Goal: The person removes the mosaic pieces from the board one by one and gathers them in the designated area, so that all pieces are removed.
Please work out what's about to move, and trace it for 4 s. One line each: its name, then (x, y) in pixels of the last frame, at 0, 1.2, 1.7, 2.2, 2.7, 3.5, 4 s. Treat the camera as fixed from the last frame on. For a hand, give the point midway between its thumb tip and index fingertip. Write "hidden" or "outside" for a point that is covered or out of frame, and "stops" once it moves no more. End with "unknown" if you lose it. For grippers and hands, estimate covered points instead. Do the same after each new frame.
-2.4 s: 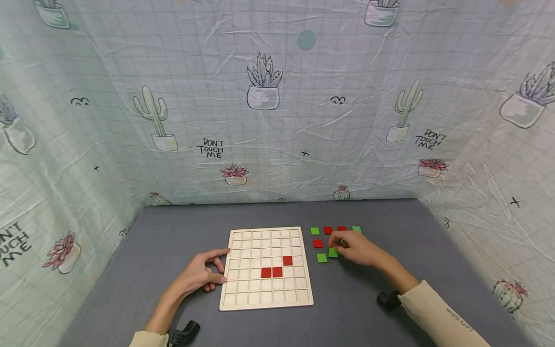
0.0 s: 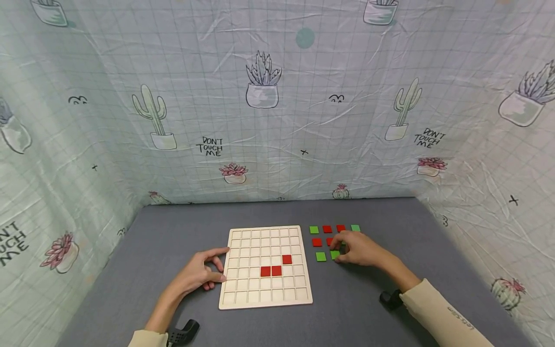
right hand: (332, 256) (294, 247) (284, 254) (282, 261) (281, 261) (285, 256) (284, 255)

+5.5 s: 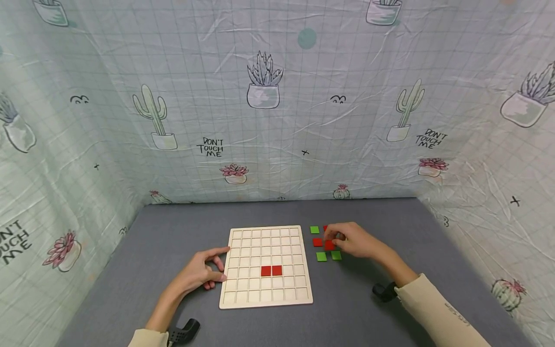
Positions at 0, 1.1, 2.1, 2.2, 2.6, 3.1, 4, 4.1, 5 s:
red square mosaic tile: (330, 246) (349, 250) stops
right hand: (328, 243) (348, 247) (347, 255) (347, 256) (344, 251) (321, 246) (281, 258) (279, 259) (269, 267)

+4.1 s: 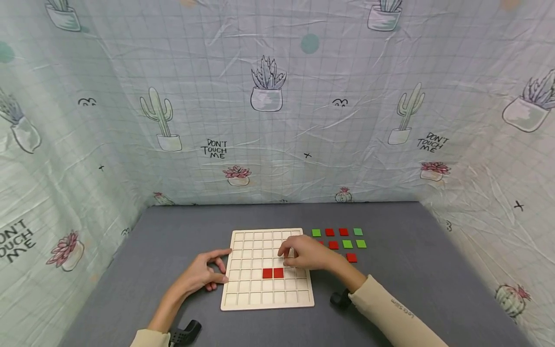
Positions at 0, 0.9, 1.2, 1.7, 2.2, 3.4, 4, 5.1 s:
red square mosaic tile: (267, 274) (267, 274) (267, 274) (267, 274) (268, 274) (274, 266) (303, 257) (352, 253)
right hand: (280, 261) (270, 269) (268, 272) (267, 276) (266, 277) (274, 263) (302, 255) (351, 252)

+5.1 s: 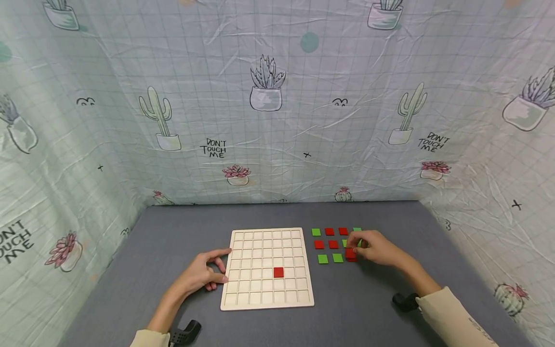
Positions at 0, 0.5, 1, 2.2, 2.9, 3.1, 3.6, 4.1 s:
red square mosaic tile: (351, 253) (365, 255) (365, 255) hidden hidden (366, 257) stops
right hand: (350, 252) (365, 253) (364, 257) (355, 254) (313, 255) (302, 256) (283, 267) (276, 273)

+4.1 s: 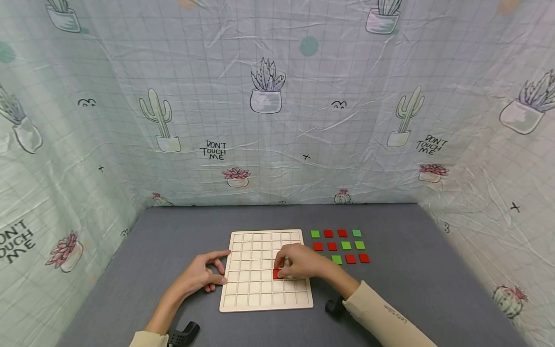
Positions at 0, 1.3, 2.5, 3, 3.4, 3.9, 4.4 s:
red square mosaic tile: (277, 274) (277, 274) (307, 267) (323, 269) (326, 276) stops
right hand: (275, 274) (275, 275) (305, 269) (322, 271) (324, 276) stops

